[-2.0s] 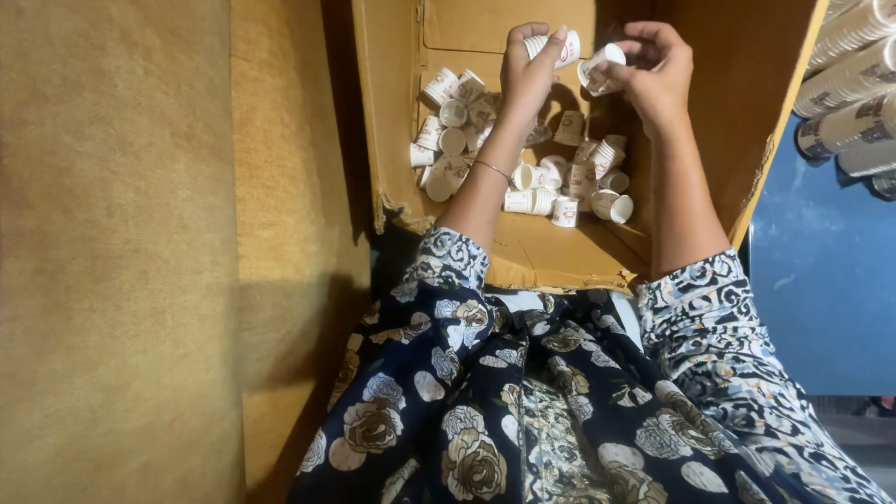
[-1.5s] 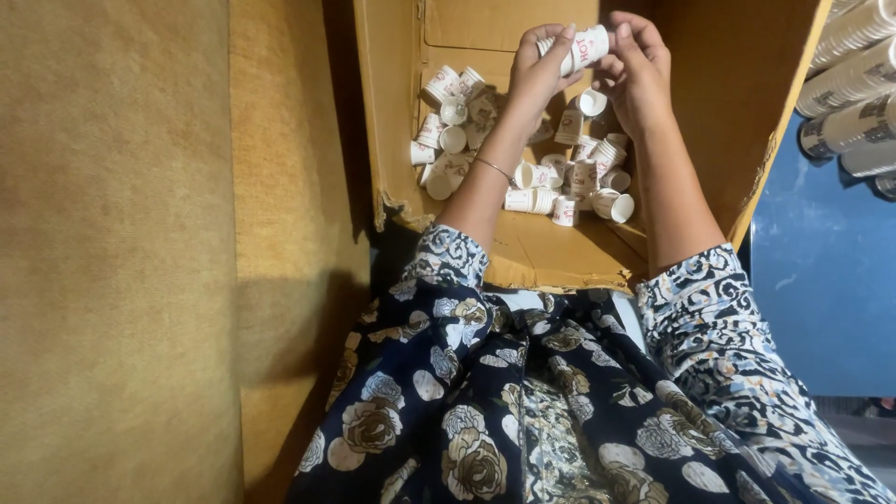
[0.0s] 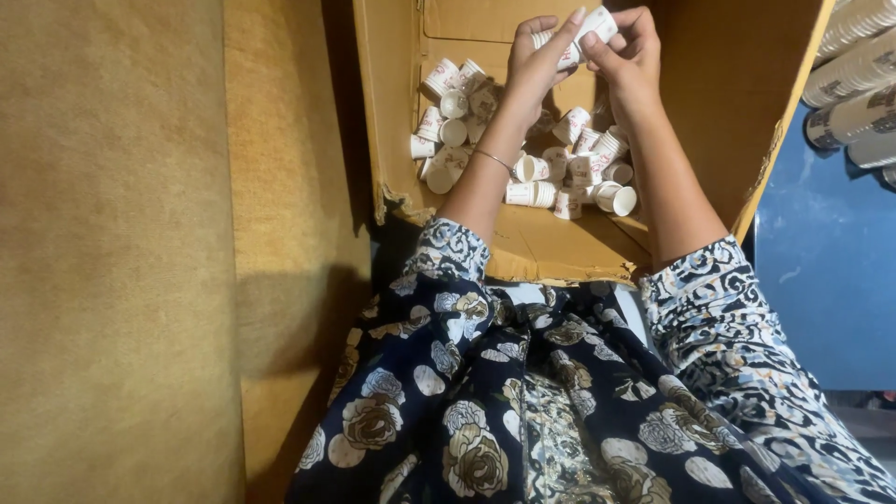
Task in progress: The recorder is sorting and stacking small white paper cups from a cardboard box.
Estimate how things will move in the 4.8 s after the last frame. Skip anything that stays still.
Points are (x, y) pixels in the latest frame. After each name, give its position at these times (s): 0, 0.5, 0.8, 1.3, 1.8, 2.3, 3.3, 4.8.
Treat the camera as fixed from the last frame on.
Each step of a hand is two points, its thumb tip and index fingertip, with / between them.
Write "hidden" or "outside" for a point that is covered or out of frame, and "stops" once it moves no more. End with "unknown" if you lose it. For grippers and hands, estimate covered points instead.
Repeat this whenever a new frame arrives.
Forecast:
stack of nested white paper cups: (557, 49) (564, 36) (561, 31) (560, 30) (559, 31) (557, 30) (559, 26) (576, 27)
small white paper cup: hidden hidden hidden hidden (566, 133) (575, 116) (576, 21) hidden
small white paper cup: hidden hidden hidden hidden hidden hidden (586, 119) (596, 24)
left hand: (569, 19)/(554, 22) (557, 10)/(555, 10) (550, 6)/(544, 8) (550, 3)/(544, 7) (547, 2)/(544, 6) (549, 1)/(545, 4) (561, 3)/(547, 7) (586, 15)/(563, 11)
right hand: (588, 34)/(609, 21) (601, 33)/(590, 47) (528, 167)/(534, 160) (536, 156)/(534, 147) (580, 121)/(584, 114) (578, 108)/(588, 98) (609, 54)/(599, 44) (611, 7)/outside

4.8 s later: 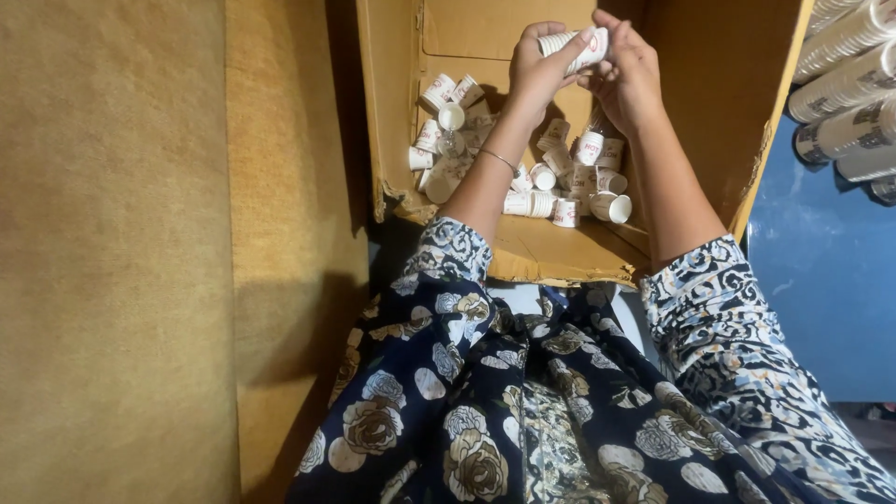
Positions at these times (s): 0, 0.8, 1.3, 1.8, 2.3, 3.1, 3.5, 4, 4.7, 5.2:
stack of nested white paper cups: (574, 48) (567, 36) (569, 37) (571, 35) (569, 35) (569, 32) (573, 34) (575, 33) (579, 39) (573, 23)
small white paper cup: hidden hidden (559, 119) (571, 91) (615, 13) (593, 22) hidden hidden hidden hidden
small white paper cup: hidden hidden (570, 139) (570, 139) (570, 139) (570, 139) (570, 139) (571, 157) outside (610, 10)
left hand: (585, 37)/(561, 32) (576, 17)/(554, 16) (578, 20)/(555, 19) (580, 16)/(557, 16) (582, 21)/(569, 13) (576, 21)/(560, 9) (583, 20)/(567, 11) (585, 20)/(569, 12) (591, 26)/(582, 17) (586, 9)/outside
right hand: (608, 29)/(592, 11) (574, 160)/(572, 153) (565, 141)/(564, 129) (576, 93)/(588, 82) (616, 24)/(628, 28) (620, 44)/(621, 35) (567, 149)/(561, 138) (567, 161)/(567, 151) (619, 38)/(627, 37) (625, 45)/(627, 16)

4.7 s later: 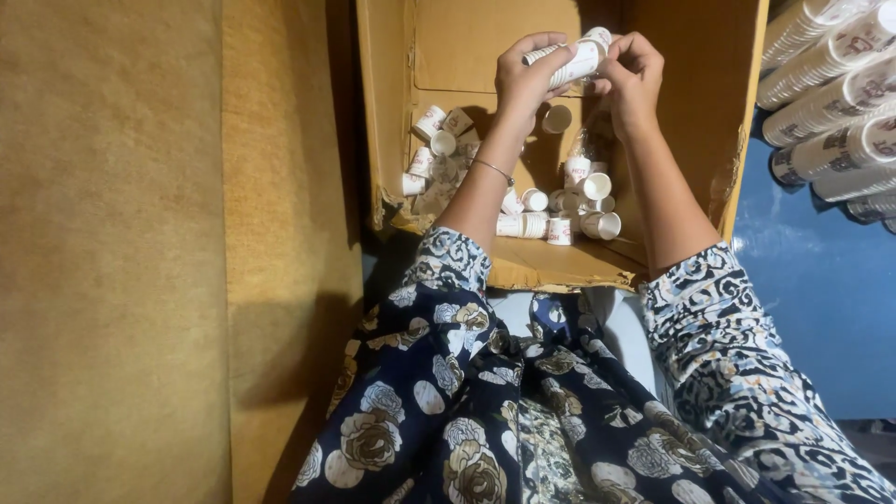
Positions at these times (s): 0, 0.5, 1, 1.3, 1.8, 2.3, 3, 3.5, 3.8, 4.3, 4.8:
small white paper cup: (596, 43) (578, 53) hidden hidden hidden hidden hidden hidden hidden hidden hidden
small white paper cup: (595, 186) (595, 186) (575, 164) (567, 140) (587, 79) (578, 47) hidden hidden hidden hidden hidden
small white paper cup: hidden hidden hidden hidden (565, 163) (565, 163) (557, 117) (580, 56) hidden hidden hidden
small white paper cup: hidden hidden hidden (591, 173) (591, 173) (591, 173) (591, 173) (591, 173) (591, 173) (578, 144) (564, 108)
left hand: (573, 49)/(565, 41) (568, 34)/(549, 21) (568, 39)/(552, 26) (565, 44)/(548, 32) (568, 51)/(551, 38) (563, 43)/(546, 33) (569, 53)/(552, 42) stops
right hand: (601, 59)/(609, 59) (607, 67)/(608, 40) (579, 160)/(581, 143) (572, 131)/(579, 112) (597, 82)/(607, 87) (613, 69)/(604, 53) (566, 111)/(574, 107) (592, 47)/(592, 46) (580, 159)/(586, 151) (578, 180)/(574, 168) (578, 86)/(594, 57)

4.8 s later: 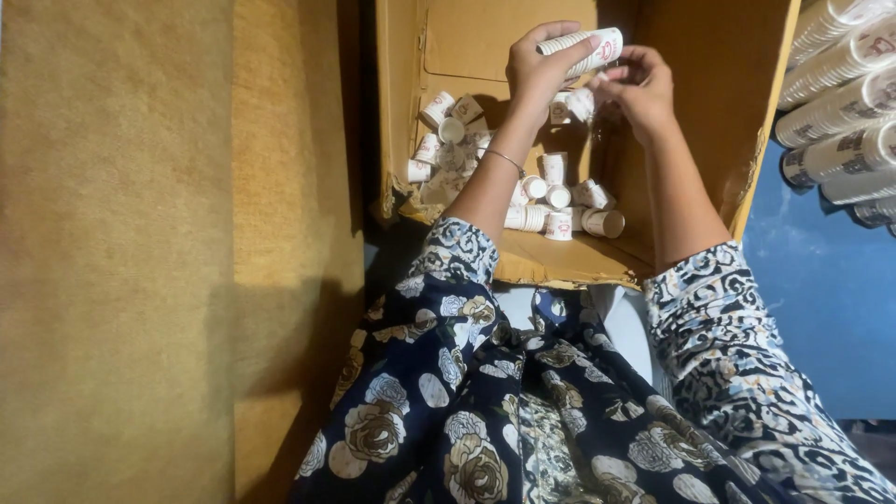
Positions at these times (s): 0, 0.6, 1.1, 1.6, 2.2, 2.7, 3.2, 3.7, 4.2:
stack of nested white paper cups: (581, 49) (579, 46) (597, 71) (594, 61) (591, 51) (586, 62) (576, 73) (570, 63) (579, 67)
small white paper cup: (582, 102) (629, 47) (643, 36) (615, 30) hidden hidden hidden hidden hidden
small white paper cup: hidden (572, 138) (572, 138) (572, 138) (560, 121) (597, 87) (614, 39) (587, 35) hidden
left hand: (594, 41)/(577, 28) (589, 35)/(575, 24) (606, 59)/(600, 38) (605, 47)/(599, 35) (601, 33)/(590, 22) (594, 48)/(586, 37) (582, 64)/(582, 61) (581, 48)/(571, 56) (591, 43)/(582, 55)
right hand: (596, 81)/(614, 53) (649, 31)/(657, 17) (659, 30)/(661, 28) (649, 30)/(627, 34) (563, 137)/(564, 128) (606, 81)/(616, 80) (612, 60)/(623, 52) (607, 83)/(601, 77) (581, 141)/(583, 130)

